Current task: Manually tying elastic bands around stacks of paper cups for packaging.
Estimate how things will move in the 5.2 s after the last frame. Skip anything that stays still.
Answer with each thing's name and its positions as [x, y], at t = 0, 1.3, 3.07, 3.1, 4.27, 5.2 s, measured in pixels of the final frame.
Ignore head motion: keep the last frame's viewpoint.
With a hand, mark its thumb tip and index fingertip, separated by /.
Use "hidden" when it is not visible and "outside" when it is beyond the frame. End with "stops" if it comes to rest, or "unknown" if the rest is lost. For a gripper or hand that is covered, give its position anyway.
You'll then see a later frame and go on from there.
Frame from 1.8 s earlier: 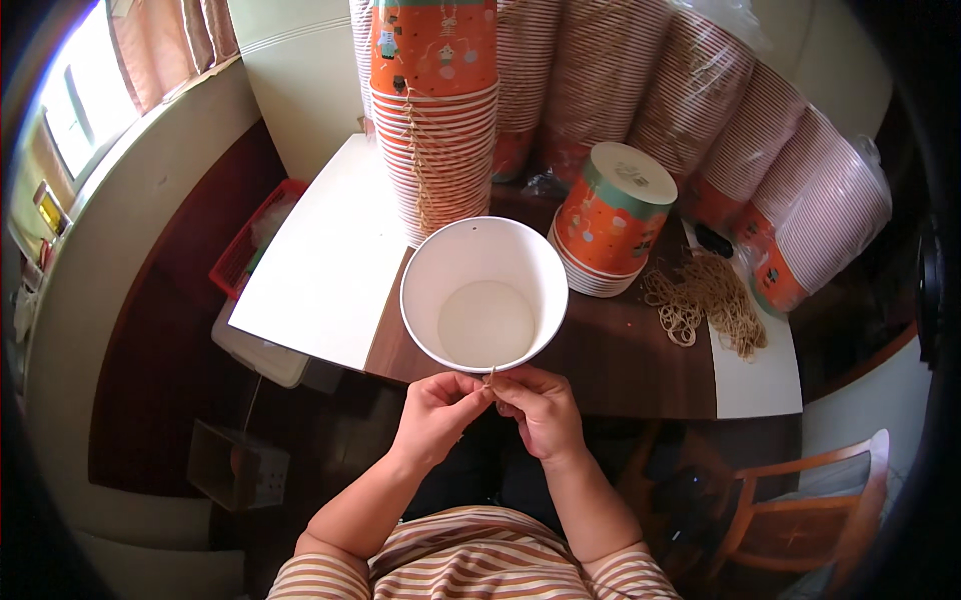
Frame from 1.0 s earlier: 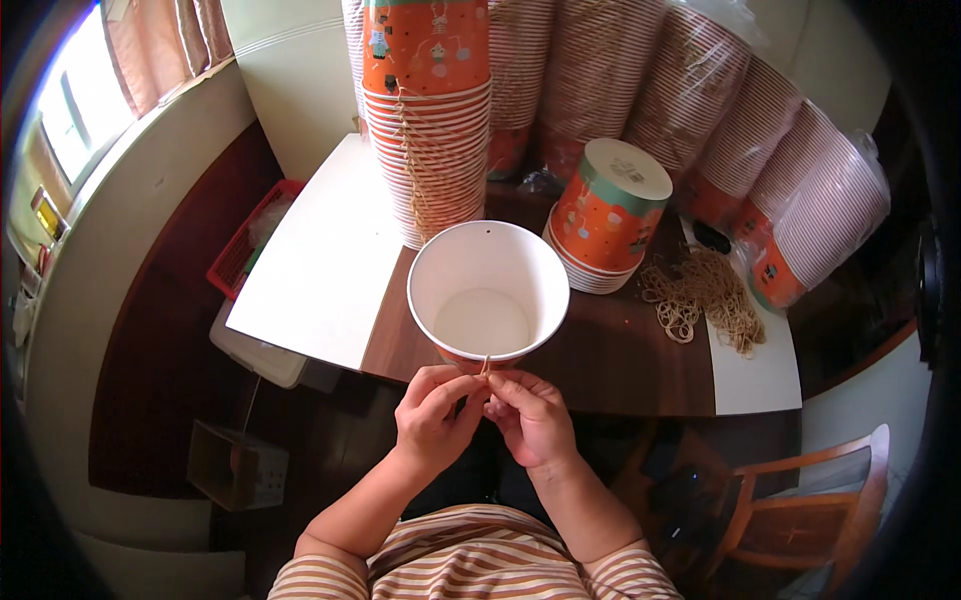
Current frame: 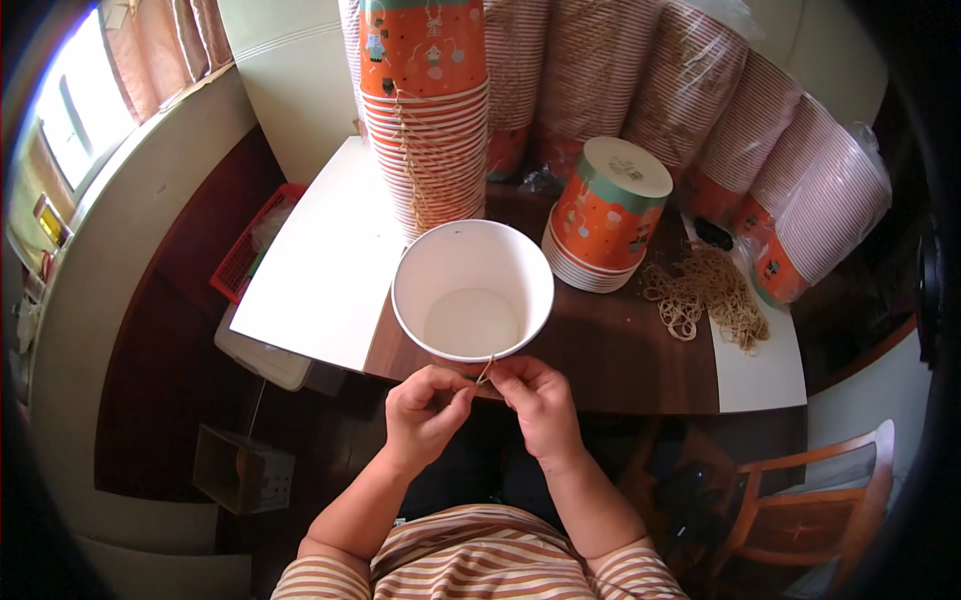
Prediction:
orange paper bucket with white interior: [473, 297] [478, 275] stops
tan twine string: [485, 374] [483, 374] [493, 389] [492, 388] [501, 376] [514, 366]
left hand: [467, 389]/[465, 387] [466, 404]/[474, 400] [467, 458]/[484, 454] [461, 459]/[482, 459] [489, 453]/[494, 469] [490, 440]/[494, 449]
right hand: [496, 369]/[488, 367] [486, 388]/[483, 382] [536, 354]/[559, 329] [532, 375]/[550, 349] [477, 483]/[462, 424] [504, 445]/[496, 413]

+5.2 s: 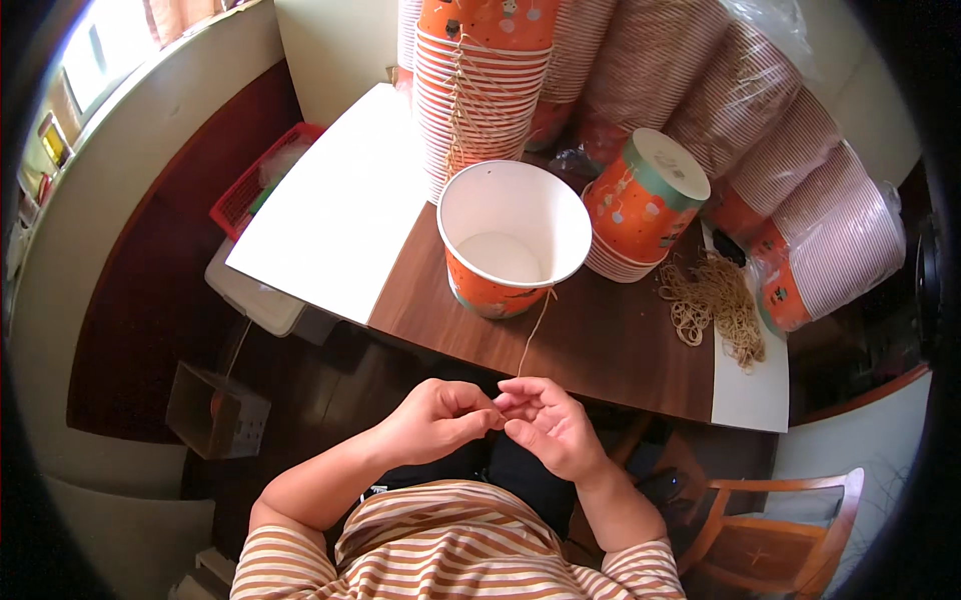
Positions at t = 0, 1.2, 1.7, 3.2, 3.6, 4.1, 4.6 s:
orange paper bucket with white interior: [512, 240] [511, 240] [573, 306] [571, 315] [571, 314] [578, 302] [574, 304]
tan twine string: [530, 342] [551, 371] [563, 264] [625, 285] [624, 285] [534, 301] [542, 349]
left hand: [495, 416]/[495, 426] [474, 181]/[467, 161] [502, 273]/[504, 277] [497, 279]/[499, 272] [498, 281]/[500, 272] [484, 297]/[484, 301] [476, 353]/[479, 361]
right hand: [509, 423]/[504, 388] [593, 324]/[594, 326] [567, 267]/[567, 267] [523, 277]/[523, 275] [517, 274]/[517, 274] [530, 332]/[532, 283] [591, 395]/[579, 355]

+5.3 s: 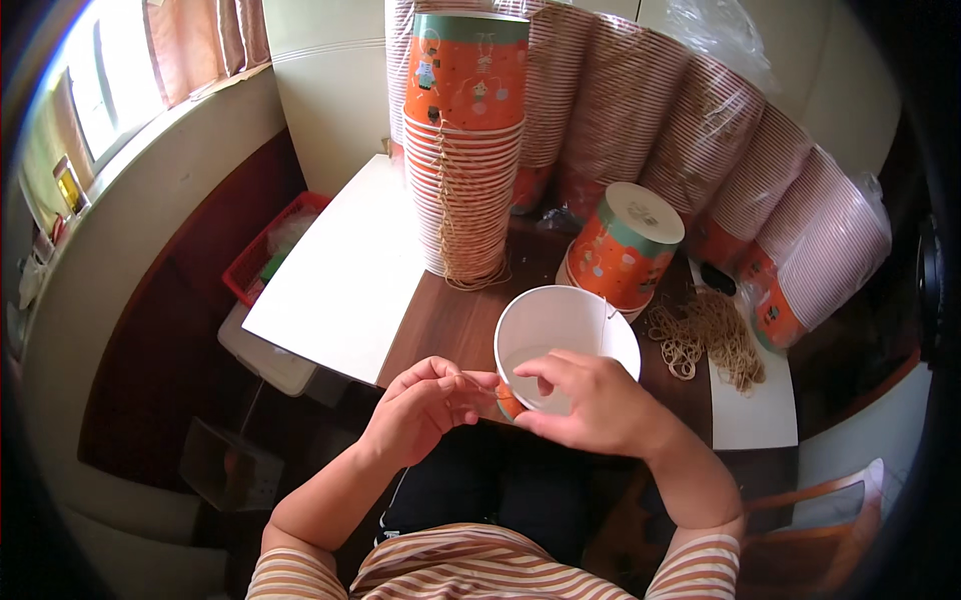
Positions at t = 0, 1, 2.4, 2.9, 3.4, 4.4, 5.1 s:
orange paper bucket with white interior: [565, 348] [554, 346] [552, 346] [554, 346] [565, 330] [546, 345] [535, 340]
tan twine string: [493, 393] [521, 406] [515, 408] [547, 386] [526, 394] [520, 371] [511, 391]
left hand: [448, 375]/[454, 381] [517, 423]/[513, 411] [482, 438]/[482, 442] [507, 402]/[517, 411] [525, 404]/[531, 394] [502, 419]/[503, 409] [496, 423]/[492, 418]
right hand: [530, 412]/[529, 381] [533, 409]/[536, 395] [561, 382]/[548, 371] [571, 363]/[557, 354] [529, 394]/[510, 385] [530, 415]/[537, 412] [515, 415]/[520, 408]

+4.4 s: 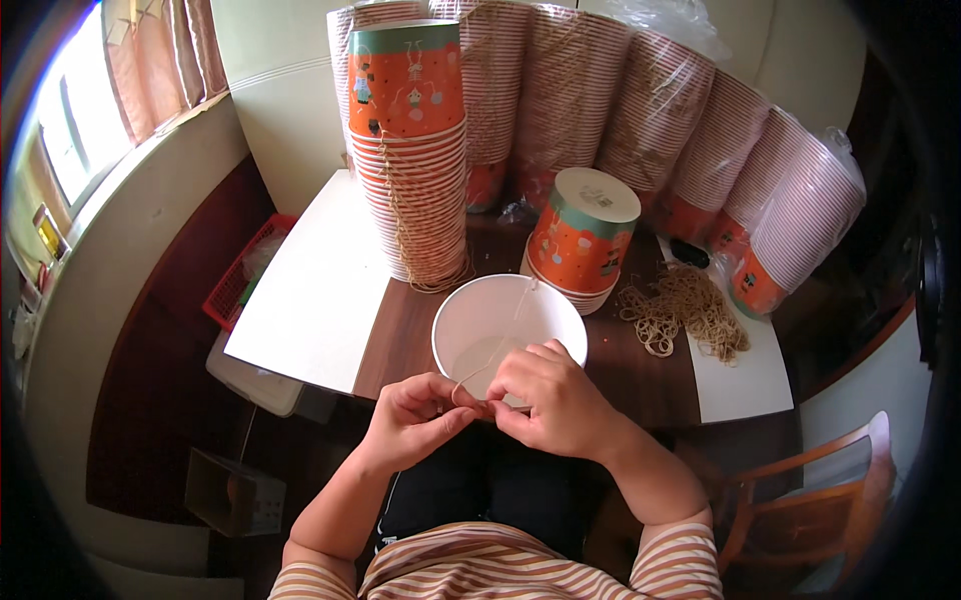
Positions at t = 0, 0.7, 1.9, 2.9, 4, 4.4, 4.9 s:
orange paper bucket with white interior: [508, 336] [498, 333] [434, 328] stops
tan twine string: [483, 364] [480, 385] [436, 357] [426, 357] stops
left hand: [471, 413]/[471, 403] [469, 418]/[465, 414] [447, 418]/[442, 408] [436, 414]/[432, 406] stops
right hand: [499, 407]/[505, 403] [487, 409]/[491, 402] [473, 402]/[464, 398] [462, 411]/[469, 391] [467, 409]/[471, 407] [491, 417]/[496, 406] [478, 414]/[476, 405]

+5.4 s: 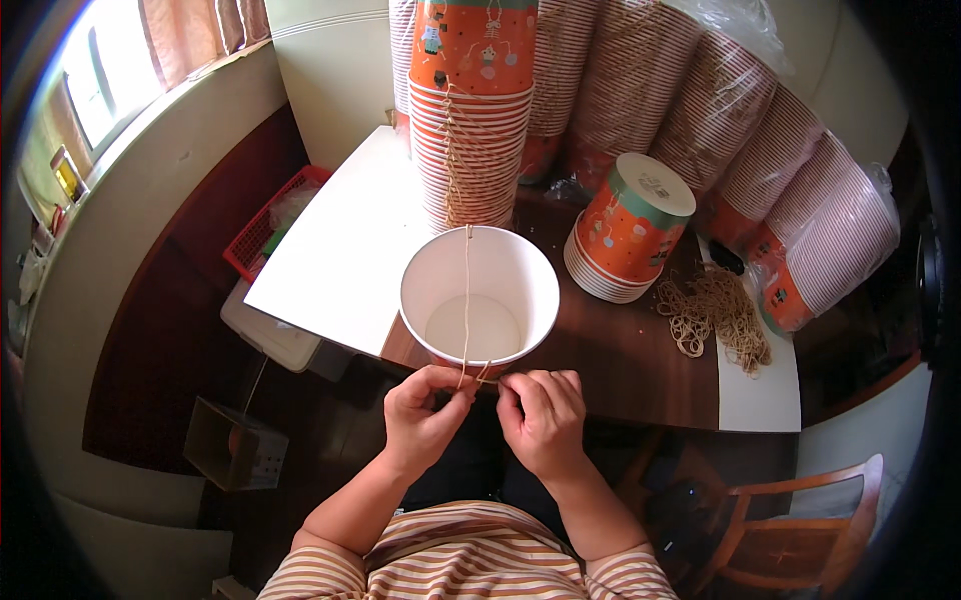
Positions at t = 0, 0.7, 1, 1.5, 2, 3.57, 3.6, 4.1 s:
right hand: [511, 388]/[512, 380] [480, 383]/[477, 373] [478, 384]/[475, 374] [491, 375]/[478, 365] [488, 377]/[475, 370] [495, 360]/[494, 360] [496, 360]/[497, 360] [504, 363]/[509, 362]

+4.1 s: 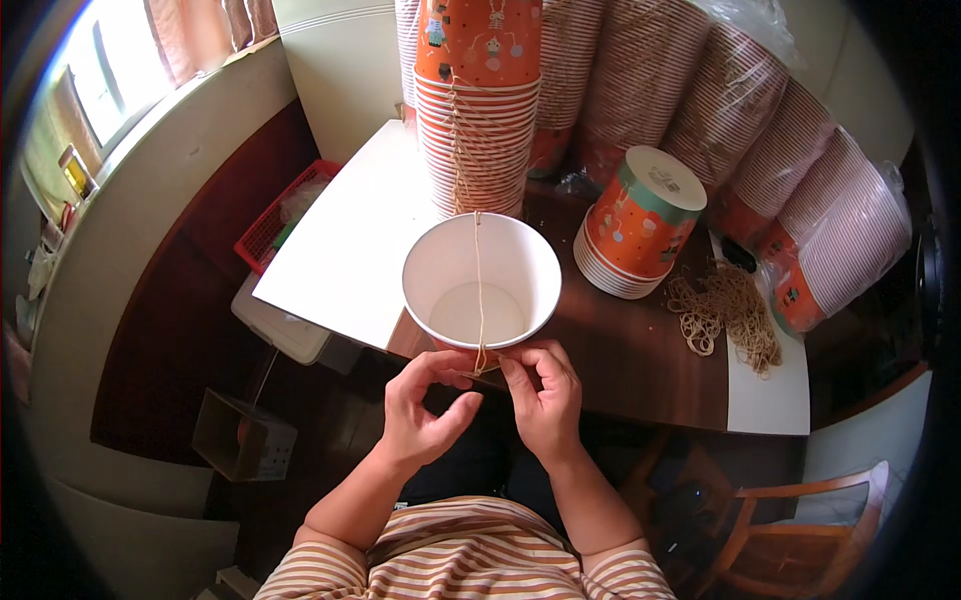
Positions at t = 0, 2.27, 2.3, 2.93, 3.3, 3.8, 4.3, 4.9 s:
tan twine string: [482, 318] [461, 314] [462, 314] [473, 315] [474, 314] [470, 315] [467, 316] [477, 314]
left hand: [478, 391]/[468, 361] [461, 373]/[467, 364] [463, 374]/[468, 363] [474, 380]/[475, 363] [466, 372]/[467, 369] [457, 367]/[457, 368] [476, 383]/[473, 360] [482, 382]/[480, 356]
right hand: [505, 359]/[511, 357] [490, 361]/[479, 366] stops

